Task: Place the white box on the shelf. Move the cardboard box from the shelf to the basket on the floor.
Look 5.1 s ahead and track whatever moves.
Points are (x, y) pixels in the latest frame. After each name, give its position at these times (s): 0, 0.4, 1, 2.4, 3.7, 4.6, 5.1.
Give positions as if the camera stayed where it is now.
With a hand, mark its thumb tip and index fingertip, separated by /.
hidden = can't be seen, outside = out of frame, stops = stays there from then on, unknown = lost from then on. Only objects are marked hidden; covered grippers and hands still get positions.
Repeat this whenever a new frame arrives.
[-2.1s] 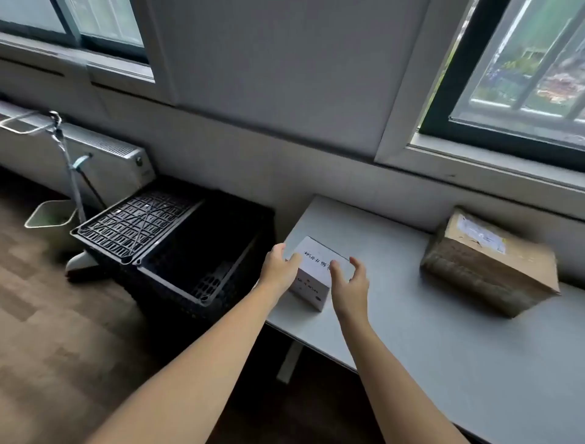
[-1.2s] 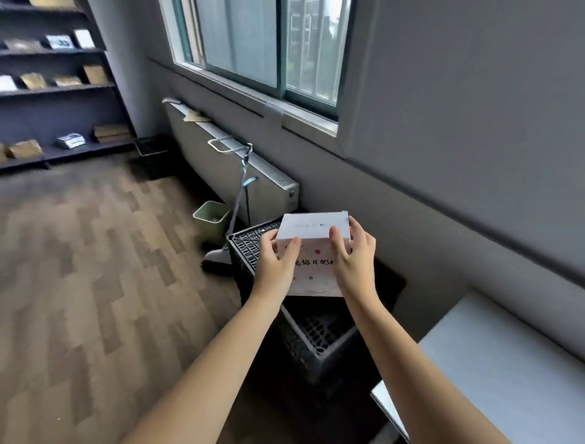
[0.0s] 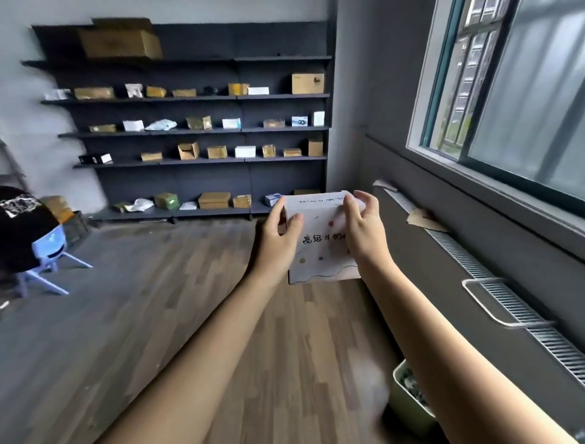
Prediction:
white box with colored dots: (322, 237) (280, 177) (266, 134) (275, 93) (281, 87) stops
left hand: (300, 211)/(285, 191) (260, 154)/(252, 148) (255, 122)/(253, 116) (267, 91)/(269, 86) (278, 86)/(278, 83) (294, 81)/(291, 73) (295, 83)/(294, 85)
right hand: (350, 194)/(354, 190) (286, 146)/(293, 143) (271, 112)/(275, 113) (278, 84)/(281, 84) (285, 85)/(285, 81) (315, 80)/(318, 76) (315, 79)/(322, 74)

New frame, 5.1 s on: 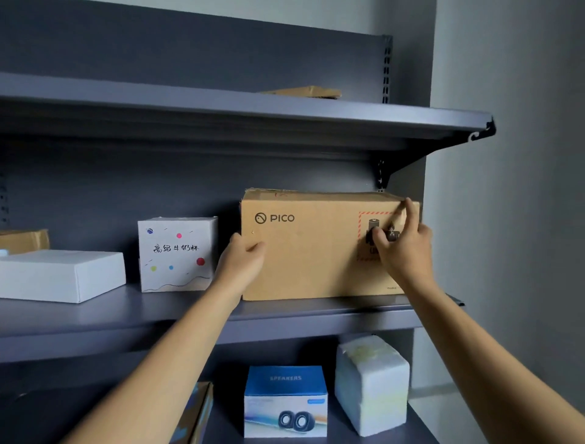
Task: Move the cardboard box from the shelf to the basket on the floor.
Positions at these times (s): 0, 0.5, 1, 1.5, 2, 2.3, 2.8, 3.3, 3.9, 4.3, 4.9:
brown PICO cardboard box: (327, 245) (322, 254) (340, 257) (343, 256) (342, 253) (345, 252) (361, 251) (337, 255) (327, 251) stops
left hand: (259, 242)/(255, 245) (277, 255)/(266, 241) (334, 282)/(344, 252) (275, 256)/(276, 248) (277, 258)/(266, 236) (284, 262)/(275, 236) (355, 291)/(368, 251) (261, 257)/(241, 233) (259, 280)/(236, 255) (344, 324)/(349, 277) (381, 281)/(326, 213)
right hand: (373, 224)/(408, 199) (343, 246)/(381, 212) (369, 240)/(406, 205) (412, 243)/(400, 231) (404, 237)/(404, 232) (413, 236)/(430, 229) (368, 265)/(419, 228) (439, 264)/(423, 243) (382, 262)/(407, 236) (371, 239)/(374, 237) (393, 242)/(392, 232)

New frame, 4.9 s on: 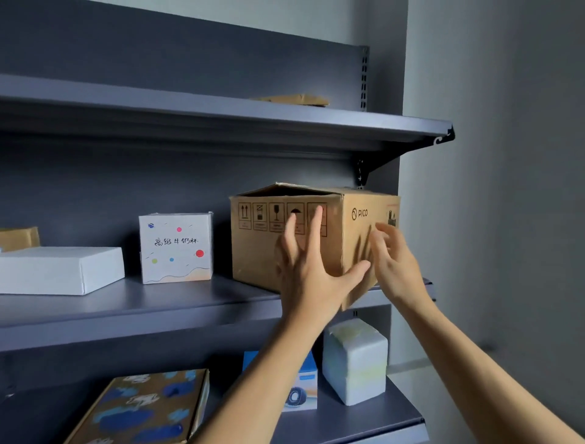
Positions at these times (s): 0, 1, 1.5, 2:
brown PICO cardboard box: (315, 240) (362, 248) (378, 278) (359, 341)
left hand: (366, 260)/(319, 206) (292, 195)/(277, 197) (287, 245)/(257, 218) (240, 278)/(214, 299)
right hand: (374, 230)/(372, 222) (447, 187)/(449, 194) (475, 230)/(459, 242) (501, 286)/(503, 323)

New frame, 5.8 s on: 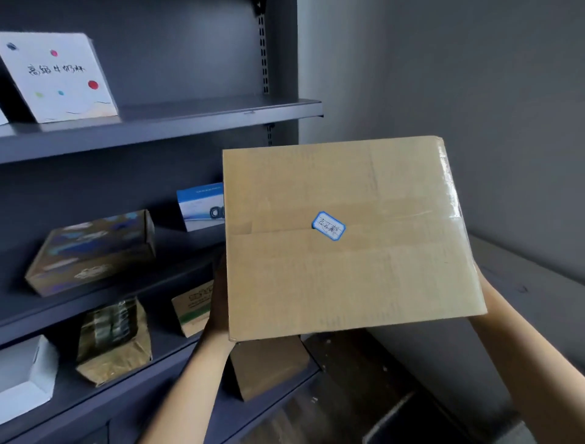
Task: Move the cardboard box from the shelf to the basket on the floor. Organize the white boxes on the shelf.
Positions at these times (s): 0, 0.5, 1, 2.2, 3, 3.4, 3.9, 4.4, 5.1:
brown PICO cardboard box: hidden hidden (470, 410) outside outside outside outside hidden hidden

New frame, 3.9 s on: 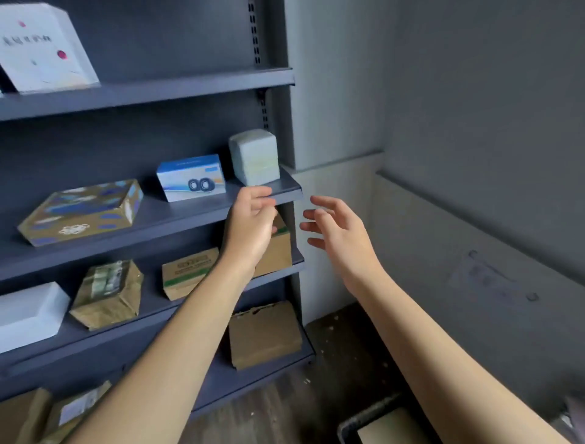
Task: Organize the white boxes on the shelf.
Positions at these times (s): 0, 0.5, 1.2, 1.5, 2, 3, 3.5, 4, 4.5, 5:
white box with colored dots: (41, 48) (41, 48) (41, 48) (40, 51) (48, 32) (36, 5) (22, 25) (40, 6) (18, 24) (50, 29)
left hand: (268, 207)/(272, 188) (34, 79)/(33, 55) outside (4, 57)/outside (16, 28)/outside outside (10, 34)/outside outside (7, 26)/outside (14, 39)/outside
right hand: (318, 208)/(308, 199) (107, 74)/(92, 60) (66, 52)/(71, 47) (63, 55)/(78, 66) (49, 37)/(73, 20) (62, 12)/(44, 17) (48, 18)/(53, 17) (77, 16)/(66, 23) (48, 30)/(52, 16) (90, 36)/(71, 30)

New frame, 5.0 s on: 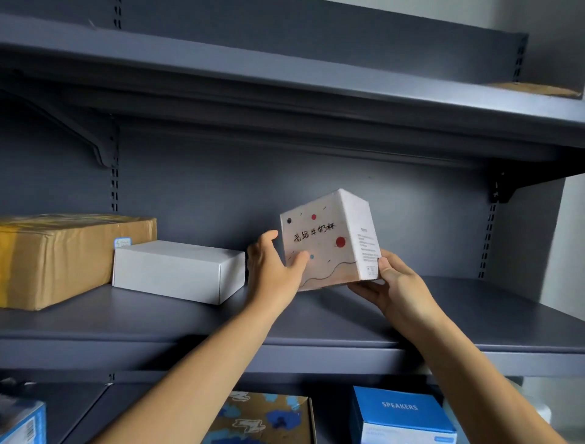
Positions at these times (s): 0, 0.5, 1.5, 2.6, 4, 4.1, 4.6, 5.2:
white box with colored dots: (329, 240) (340, 248) (340, 239) (336, 257) (338, 263) stops
plain white flat box: (179, 271) (179, 271) (179, 271) (179, 271) (185, 265) (191, 258) (202, 240) (216, 234)
left hand: (303, 253)/(278, 231) (303, 240)/(308, 222) (297, 272)/(301, 228) (298, 262)/(292, 240) (135, 277)/(125, 276) (149, 249)/(148, 254) (177, 223)/(158, 215) (182, 232)/(192, 235)
right hand: (379, 259)/(359, 250) (378, 271)/(361, 252) (364, 274)/(353, 248) (360, 260)/(364, 252) (196, 279)/(238, 230) (198, 280)/(239, 224) (203, 249)/(248, 214) (210, 230)/(238, 214)

